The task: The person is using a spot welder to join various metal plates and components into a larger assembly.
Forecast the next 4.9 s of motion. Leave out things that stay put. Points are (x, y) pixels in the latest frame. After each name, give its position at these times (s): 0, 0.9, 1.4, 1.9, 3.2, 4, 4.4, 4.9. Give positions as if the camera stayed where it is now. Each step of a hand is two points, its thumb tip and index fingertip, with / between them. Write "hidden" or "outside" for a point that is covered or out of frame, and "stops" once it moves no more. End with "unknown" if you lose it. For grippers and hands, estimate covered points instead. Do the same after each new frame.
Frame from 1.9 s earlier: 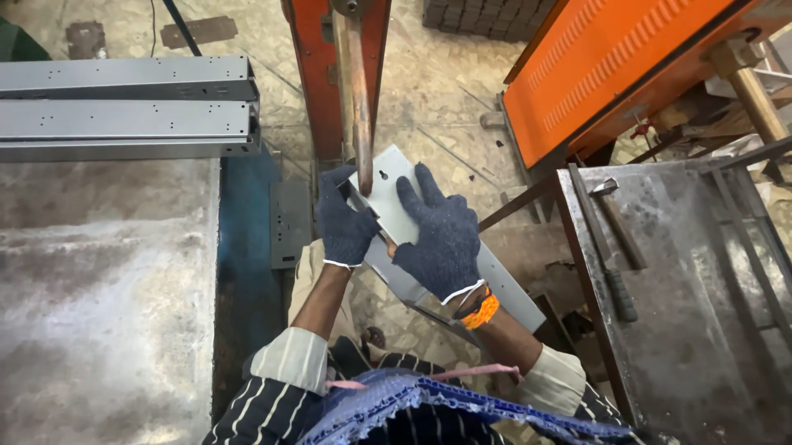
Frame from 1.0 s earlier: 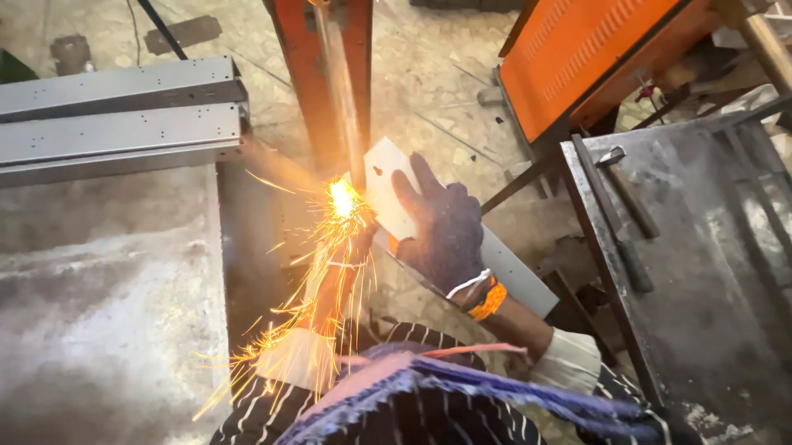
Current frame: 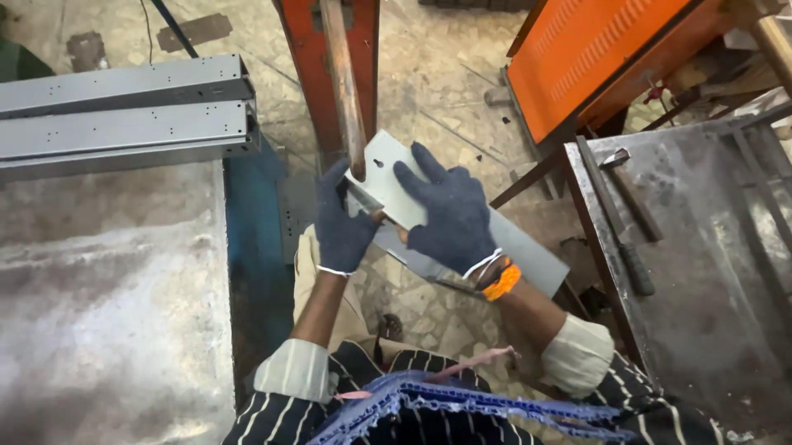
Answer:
grey sheet-metal frame assembly: (448, 230) (465, 217) (445, 254) (425, 258) (463, 297) (464, 281) (467, 265) (385, 281)
small flat metal strip: hidden hidden hidden hidden (358, 240) (333, 224) (347, 216) (361, 215)
left hand: (388, 211)/(346, 166) (401, 214)/(352, 188) (394, 225)/(353, 183) (387, 226)/(356, 183) (376, 240)/(362, 207) (325, 238)/(336, 246) (340, 229)/(346, 241) (357, 233)/(357, 241)
right hand: (403, 234)/(398, 168) (423, 228)/(402, 177) (404, 248)/(404, 194) (392, 260)/(420, 177) (411, 279)/(444, 198) (480, 314)/(514, 206) (547, 303)/(578, 185) (532, 263)/(560, 189)

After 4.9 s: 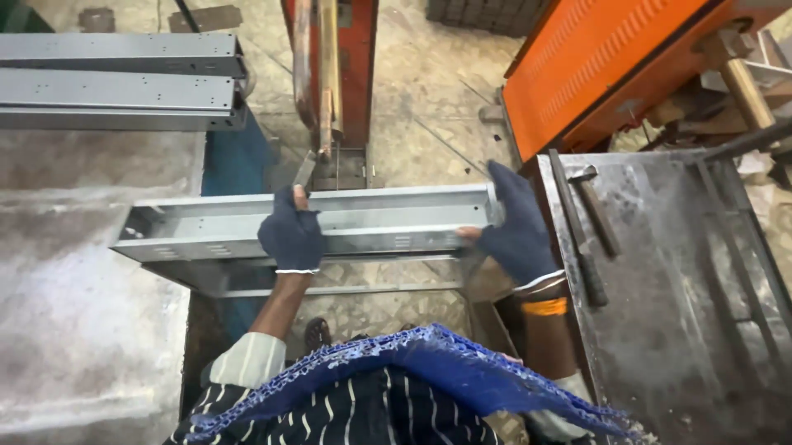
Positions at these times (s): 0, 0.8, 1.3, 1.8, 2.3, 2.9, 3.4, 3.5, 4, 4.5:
grey sheet-metal frame assembly: (316, 235) (344, 251) (347, 235) (286, 253) (249, 246) (261, 220) (257, 222) (259, 220) (265, 217) (258, 210)
small flat metal strip: (304, 172) (333, 190) (196, 156) (281, 152) (240, 133) (249, 115) (259, 143) (260, 142) (260, 126) (265, 135)
left hand: (297, 188)/(300, 198) (322, 215)/(322, 211) (174, 167)/(191, 177) (268, 164)/(277, 181) (227, 148)/(241, 157) (237, 123)/(240, 143) (243, 153)/(252, 167) (245, 152)/(250, 168) (250, 130)/(253, 151) (249, 140)/(255, 165)
right hand: (459, 236)/(489, 166) (353, 255)/(358, 234) (397, 246)/(409, 227) (370, 241)/(369, 227) (317, 212)/(351, 163) (290, 201)/(335, 121) (292, 200)/(322, 131) (292, 201)/(324, 133) (304, 183)/(331, 128) (304, 180)/(328, 124)

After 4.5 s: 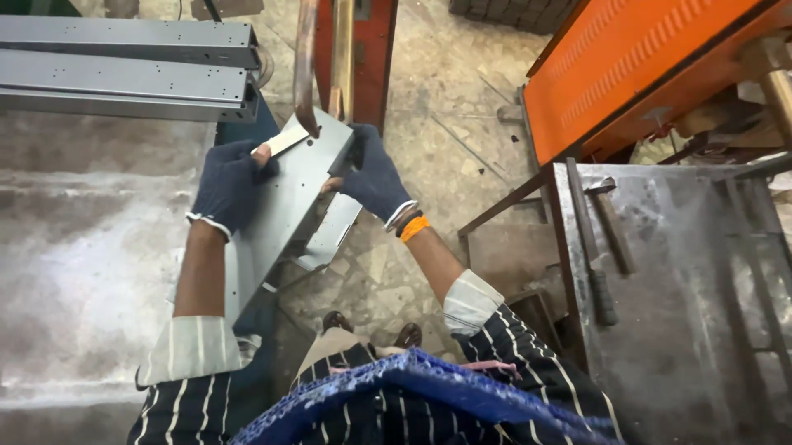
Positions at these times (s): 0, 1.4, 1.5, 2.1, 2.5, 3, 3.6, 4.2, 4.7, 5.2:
grey sheet-metal frame assembly: (272, 216) (252, 216) (253, 215) (266, 215) (268, 213) (268, 216) (270, 215) (271, 216) (268, 215) (265, 206)
small flat metal strip: (283, 140) (274, 147) (285, 171) (370, 151) (368, 147) (362, 137) (361, 134) (360, 136) (355, 135) (347, 131)
left hand: (267, 145)/(271, 170) (247, 149)/(262, 165) (253, 170)/(263, 175) (286, 147)/(280, 118) (286, 144)/(283, 114) (290, 148)/(283, 114) (290, 146)/(283, 116) (292, 147)/(286, 120) (291, 143)/(287, 117) (291, 140)/(284, 112)
right hand: (320, 188)/(348, 131) (311, 182)/(357, 121) (311, 187)/(354, 150) (376, 156)/(376, 144) (372, 156)/(371, 140) (365, 142)/(366, 129) (355, 133)/(355, 118) (347, 125)/(346, 126) (347, 126)/(352, 107) (344, 121)/(335, 111)

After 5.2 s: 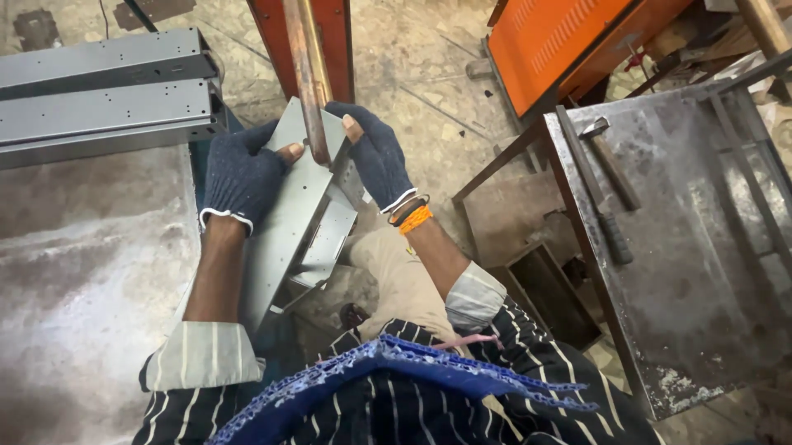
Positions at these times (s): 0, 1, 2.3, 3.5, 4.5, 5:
left hand: (298, 151)/(282, 123) (276, 147)/(272, 137) (286, 157)/(277, 144) (285, 159)/(276, 145) (283, 154)/(277, 143) (291, 131)/(287, 127)
right hand: (347, 120)/(332, 111) (343, 136)/(329, 117) (348, 148)/(333, 128) (324, 185)/(343, 131) (331, 173)/(346, 131) (336, 165)/(350, 112)

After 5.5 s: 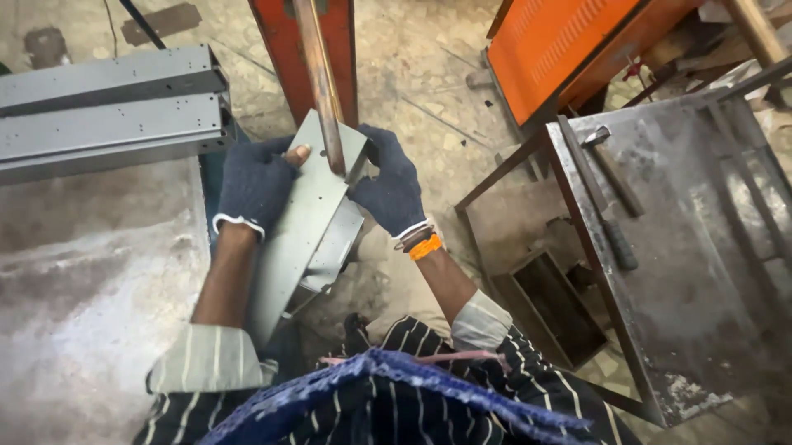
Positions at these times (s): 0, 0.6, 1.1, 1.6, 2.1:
grey sheet-metal frame assembly: (297, 227) (236, 231) (240, 239) (267, 243) (294, 252)
left hand: (303, 148)/(297, 135) (289, 156)/(273, 149) (287, 157)/(271, 147) (286, 162)/(278, 163) (283, 171)/(275, 176)
right hand: (347, 180)/(362, 126) (333, 214)/(352, 162) (346, 213)/(352, 165) (358, 198)/(348, 150) (352, 174)/(345, 148)

